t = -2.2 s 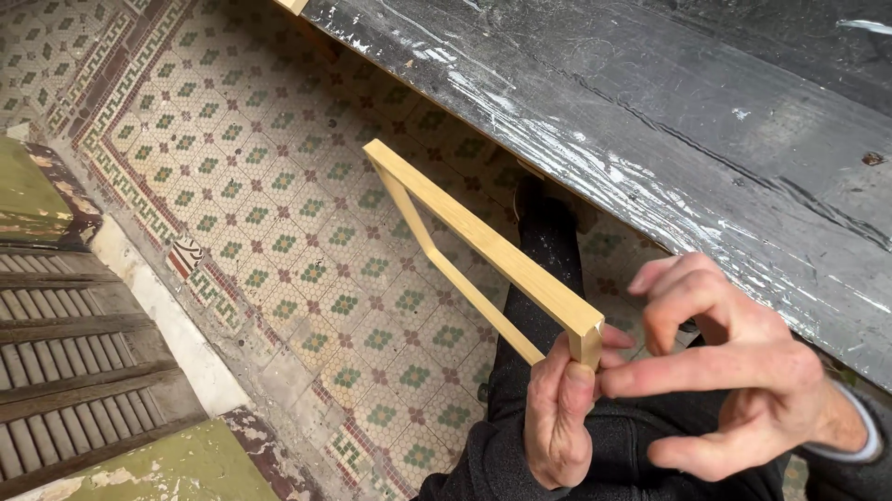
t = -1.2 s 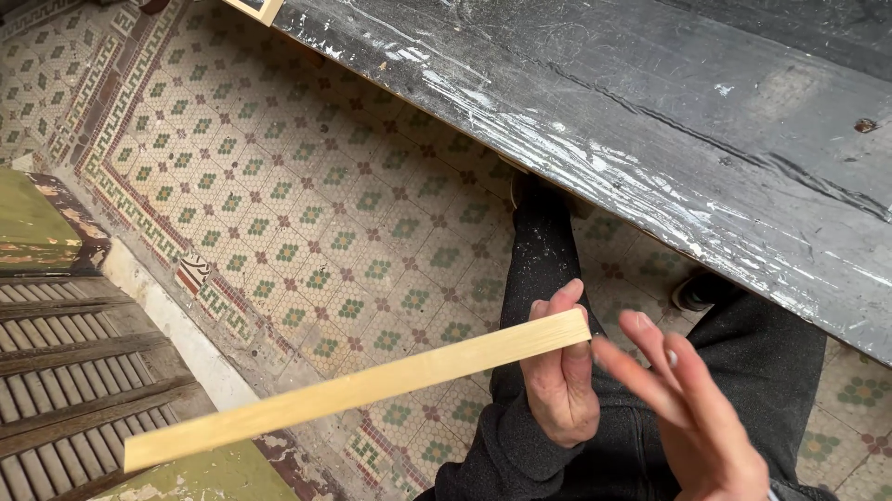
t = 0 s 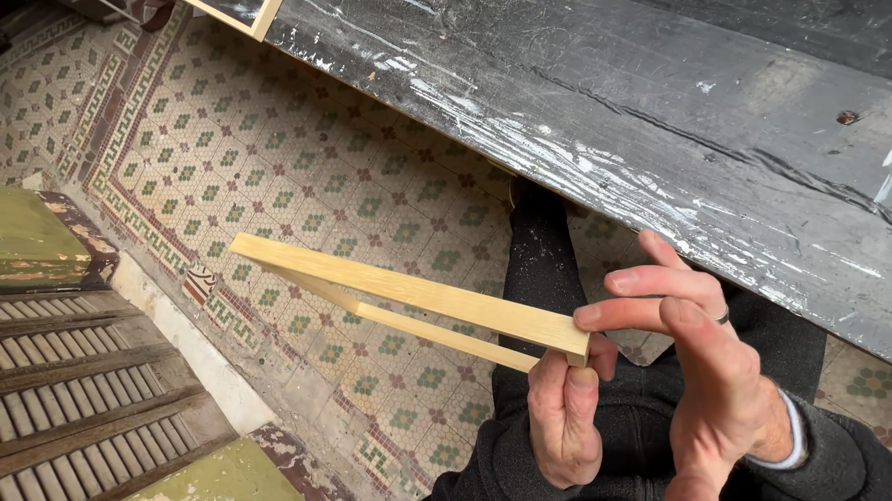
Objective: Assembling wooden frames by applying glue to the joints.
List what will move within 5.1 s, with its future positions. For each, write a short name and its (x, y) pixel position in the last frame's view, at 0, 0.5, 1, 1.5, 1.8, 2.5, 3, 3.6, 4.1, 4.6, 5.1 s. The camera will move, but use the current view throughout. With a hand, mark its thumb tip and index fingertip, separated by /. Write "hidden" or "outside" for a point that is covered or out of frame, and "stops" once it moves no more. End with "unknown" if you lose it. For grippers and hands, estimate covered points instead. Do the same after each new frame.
large rectangular wooden frame: (422, 309) (439, 295) (434, 299) (441, 291) (443, 293) (433, 294) (450, 286) (467, 286) (464, 296) (474, 292) (331, 291)
left hand: (581, 371)/(604, 347) (582, 367)/(608, 323) (581, 372)/(606, 325) (585, 371)/(611, 321) (586, 370)/(613, 321) (582, 369)/(609, 322) (581, 379)/(610, 333) (578, 369)/(614, 327) (580, 370)/(613, 325) (583, 376)/(618, 348) (411, 385)/(452, 304)
right hand: outside/(682, 301) (705, 464)/(720, 339) outside/(708, 342) (719, 498)/(725, 332) outside/(703, 348) outside/(711, 317) (658, 454)/(706, 318) outside/(716, 408) outside/(683, 382) (568, 342)/(629, 161) (789, 233)/(599, 202)

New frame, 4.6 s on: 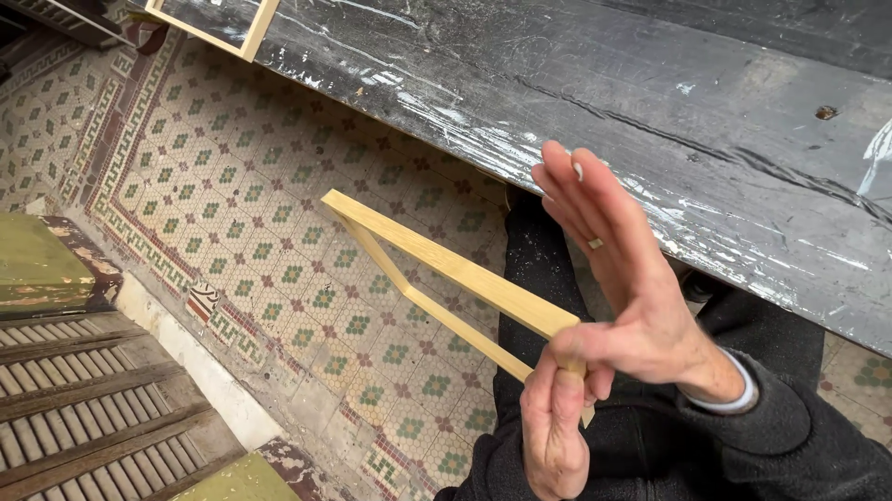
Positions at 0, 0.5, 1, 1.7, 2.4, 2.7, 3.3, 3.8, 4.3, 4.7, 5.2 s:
large rectangular wooden frame: (457, 292) (314, 295) (355, 310) (390, 329) (394, 335) (400, 330) (405, 326) (402, 323) (428, 308) (435, 305) (434, 304)
left hand: (564, 369)/(600, 342) (393, 383)/(434, 304) (399, 319)/(392, 278) (540, 318)/(526, 277) (551, 322)/(536, 272) (557, 324)/(538, 270) (563, 329)/(543, 274) (560, 325)/(544, 269) (575, 341)/(569, 290) stops
right hand: (543, 335)/(589, 157) (749, 220)/(571, 198) (733, 333)/(602, 248) outside/(649, 333) (700, 498)/(650, 297) (666, 500)/(647, 309) (658, 474)/(587, 284) (672, 491)/(599, 315) (733, 442)/(589, 307) (733, 460)/(596, 332) (714, 471)/(609, 320)

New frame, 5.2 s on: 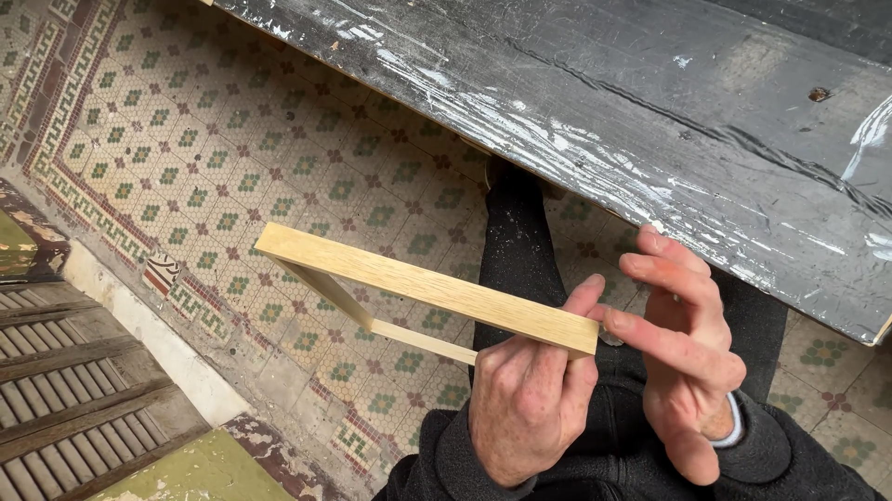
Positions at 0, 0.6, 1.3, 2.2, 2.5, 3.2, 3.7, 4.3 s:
large rectangular wooden frame: (429, 298) (428, 297) (413, 299) (478, 228) (477, 246) (614, 116) (667, 105) (658, 110)
left hand: (585, 340)/(586, 283) (586, 342)/(585, 292) (566, 321)/(570, 263) (608, 390)/(606, 359) (604, 403)/(597, 381) (625, 311)/(628, 290) (651, 262)/(680, 237) (445, 352)/(464, 182)
right hand: (730, 485)/(617, 317) (765, 464)/(605, 315) (815, 434)/(645, 295) (658, 322)/(608, 292) (655, 326)/(605, 300) (689, 401)/(664, 311) (799, 449)/(729, 345) (482, 399)/(482, 237)

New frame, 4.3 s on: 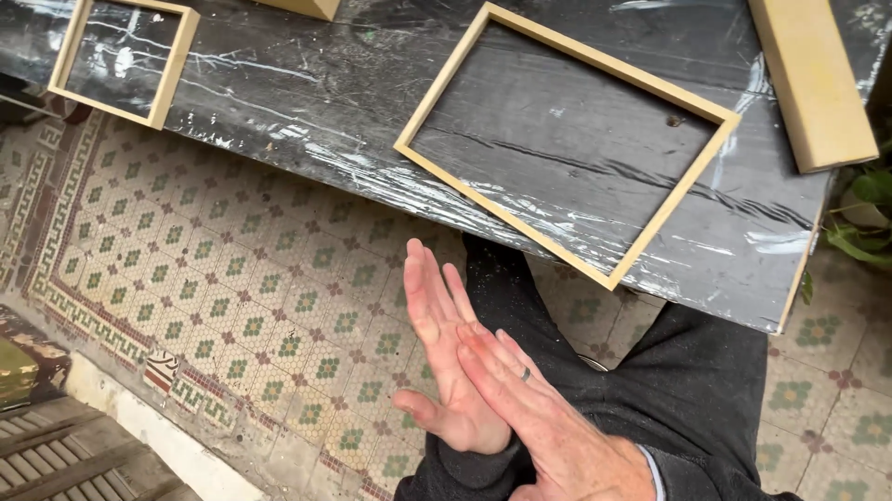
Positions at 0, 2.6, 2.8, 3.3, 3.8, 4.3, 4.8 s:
right hand: (426, 440)/(421, 292) (667, 419)/(610, 265) (874, 340)/(680, 274) (824, 375)/(698, 355) (835, 406)/(668, 377) (779, 409)/(631, 376) (725, 367)/(698, 400)

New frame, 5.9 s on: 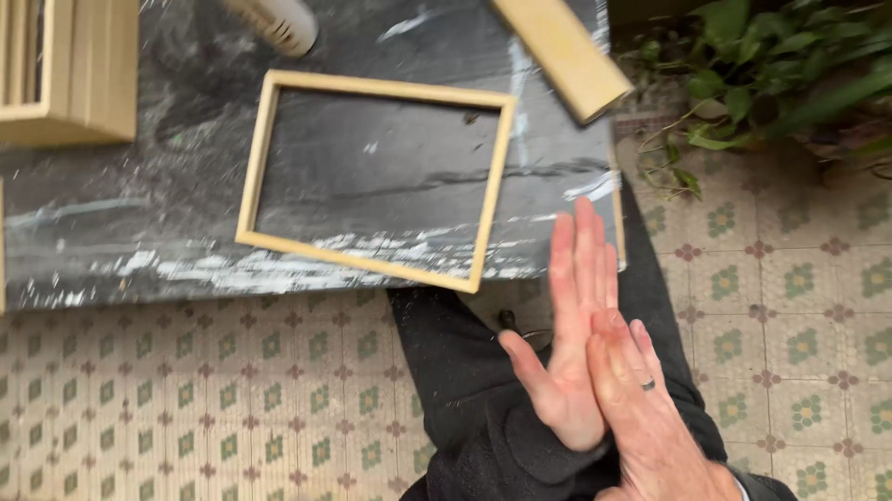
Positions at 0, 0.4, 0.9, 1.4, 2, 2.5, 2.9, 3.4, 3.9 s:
left hand: (446, 301)/(523, 184) (703, 204)/(777, 132) (832, 204)/outside (883, 196)/outside outside (772, 253)/(827, 237) (784, 261)/(845, 252) (776, 248)/(882, 222) (777, 269)/(828, 259)
right hand: (571, 458)/(610, 313) (767, 318)/(820, 235) (859, 409)/(874, 305) (863, 373)/(888, 294) (867, 330)/(845, 277) outside/(888, 316) outside outside/(871, 359) (884, 355)/(858, 347)

